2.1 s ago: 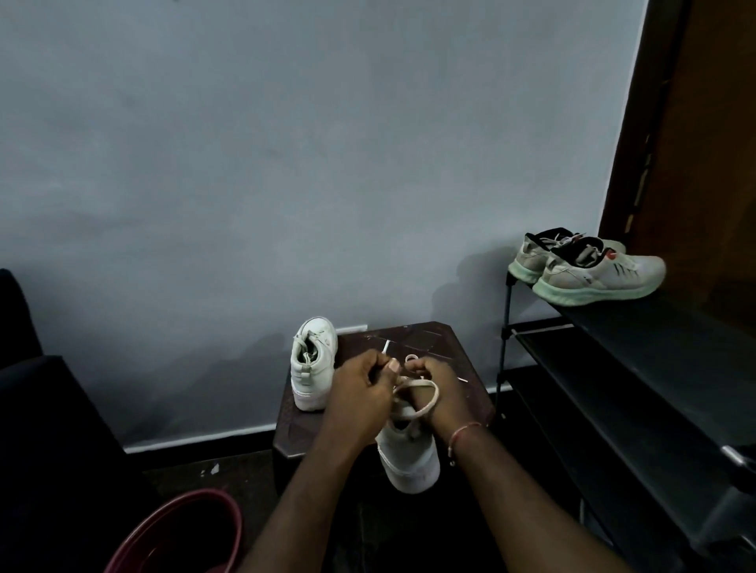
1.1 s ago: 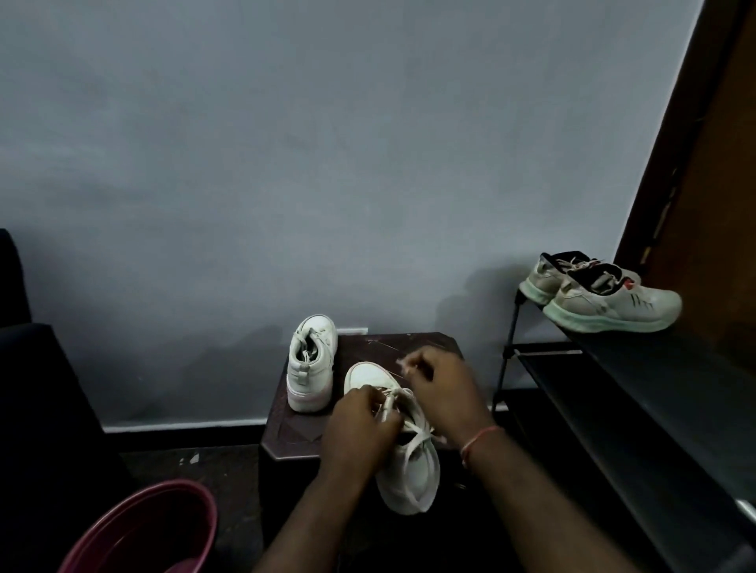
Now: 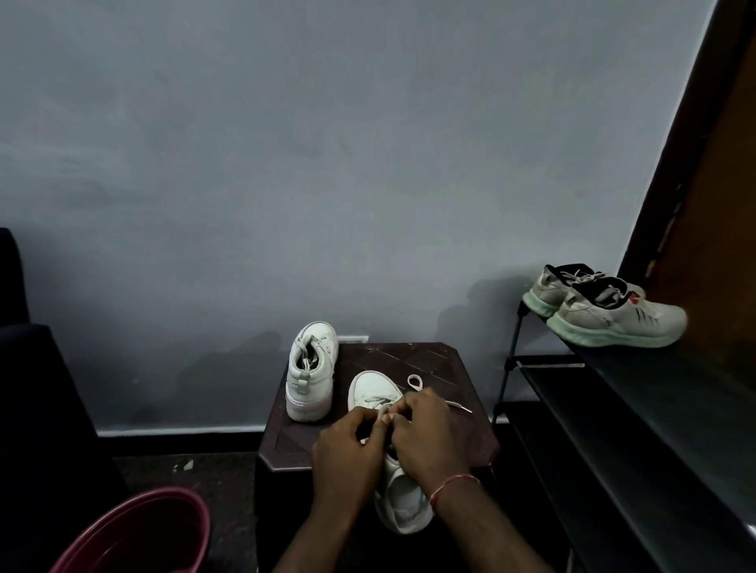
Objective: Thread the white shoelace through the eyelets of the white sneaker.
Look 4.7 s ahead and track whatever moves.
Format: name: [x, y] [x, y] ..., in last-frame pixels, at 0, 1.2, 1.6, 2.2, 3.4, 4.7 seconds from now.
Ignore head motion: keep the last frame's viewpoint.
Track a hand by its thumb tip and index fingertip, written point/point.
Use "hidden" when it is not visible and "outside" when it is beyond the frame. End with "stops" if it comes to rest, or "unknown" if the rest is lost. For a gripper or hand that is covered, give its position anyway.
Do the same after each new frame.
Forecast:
left hand: [387, 411]/[386, 417] [357, 396]/[364, 412] [374, 403]/[374, 415] [368, 432]/[364, 444] [367, 422]/[366, 433] [364, 412]/[359, 421]
right hand: [391, 412]/[389, 420] [390, 413]/[386, 422] [386, 412]/[385, 418] [399, 410]/[410, 438] [399, 430]/[399, 411] [380, 412]/[400, 442]

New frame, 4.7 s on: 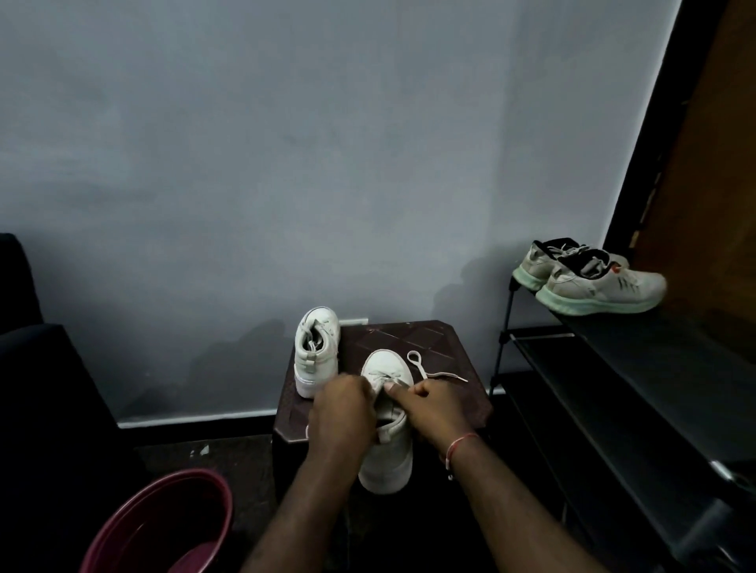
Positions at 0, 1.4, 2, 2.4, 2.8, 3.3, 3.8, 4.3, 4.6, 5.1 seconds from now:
white shoelace: [386, 382] [387, 380] [386, 374] [384, 375] [386, 376] [409, 378] [415, 386] [471, 396] [497, 405] [448, 399]
left hand: [369, 383]/[364, 392] [363, 379]/[364, 395] [377, 377]/[369, 392] [362, 376]/[360, 391] [371, 372]/[370, 385] [413, 388]/[416, 387] [395, 387]/[411, 377] [410, 385]/[425, 364] [484, 404]/[487, 402] [387, 338]/[409, 340]
right hand: [383, 382]/[402, 409] [405, 368]/[407, 383] [391, 372]/[391, 379] [402, 366]/[402, 376] [400, 364]/[397, 379] [421, 392]/[396, 344] [431, 387]/[433, 404] [525, 406]/[514, 437] [500, 382]/[497, 414] [498, 457]/[497, 495]

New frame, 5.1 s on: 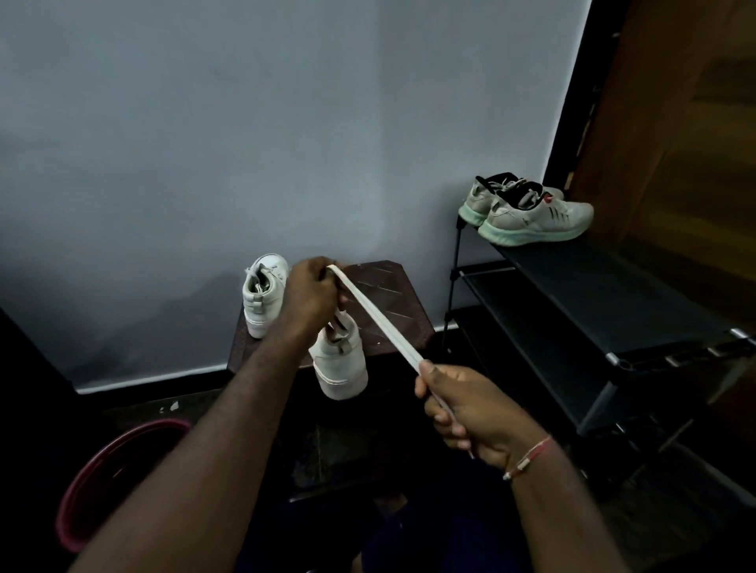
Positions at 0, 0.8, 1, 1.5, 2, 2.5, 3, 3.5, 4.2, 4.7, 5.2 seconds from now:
white sneaker: [337, 350] [337, 350] [337, 350] [337, 350] [337, 350] [337, 350] [320, 352] [322, 346] [326, 350] [323, 349] [307, 322]
white shoelace: [380, 319] [373, 310] [350, 320] [354, 310] [345, 300] [334, 295] [330, 319] [322, 319] [325, 320] [320, 318] [311, 298]
left hand: [324, 270]/[345, 270] [344, 304]/[361, 294] [361, 309]/[360, 311] [352, 315]/[350, 305] [343, 299]/[344, 308] [333, 293]/[336, 299] [327, 319]/[334, 330] [340, 332]/[324, 319] [337, 332]/[321, 327] [333, 333]/[320, 328] [276, 310]/[259, 287]
right hand: [422, 361]/[420, 391] [396, 309]/[398, 337] [358, 297]/[349, 336] [353, 298]/[366, 322] [333, 263]/[342, 298] [334, 289]/[331, 283] [336, 321]/[328, 312] [339, 341]/[325, 328] [341, 338]/[346, 324] [327, 376]/[332, 353] [306, 340]/[315, 294]

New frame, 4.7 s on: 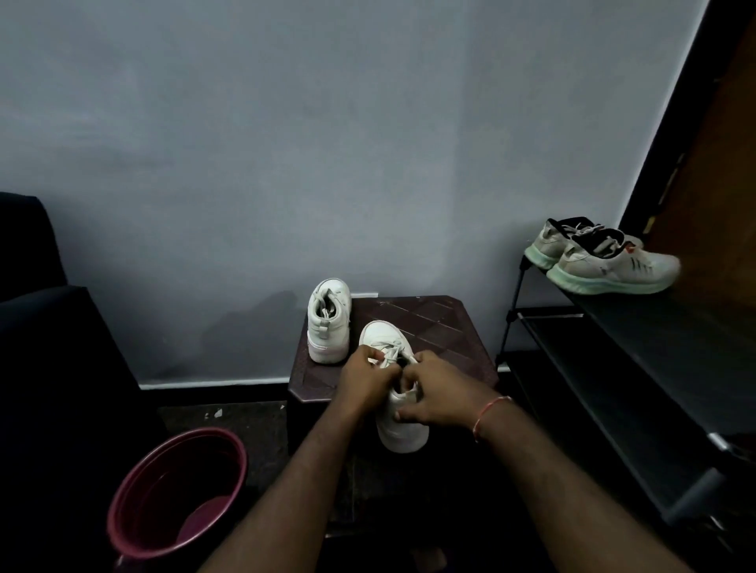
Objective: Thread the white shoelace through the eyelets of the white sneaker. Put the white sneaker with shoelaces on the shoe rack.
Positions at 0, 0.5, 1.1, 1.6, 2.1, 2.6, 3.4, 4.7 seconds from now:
white sneaker: [396, 388] [379, 355] [375, 323] [374, 321] [374, 318] [401, 326] outside outside
white sneaker: [328, 321] [328, 314] [338, 315] [338, 324] [341, 326] [361, 322] [670, 306] [675, 328]
white shoelace: [389, 352] [379, 330] [378, 303] [380, 303] [382, 301] [506, 302] outside outside
left hand: [401, 369]/[385, 361] [343, 337]/[327, 312] [345, 347]/[332, 329] [357, 358]/[332, 332] [355, 364]/[334, 331] [376, 358]/[355, 323] [638, 350]/[628, 303] [605, 414]/[586, 387]
right hand: [392, 415]/[399, 391] [371, 372]/[383, 326] [364, 342]/[381, 315] [370, 344]/[342, 308] [363, 355]/[340, 325] [361, 346]/[371, 333] [661, 306]/[690, 286] [669, 352]/[687, 315]

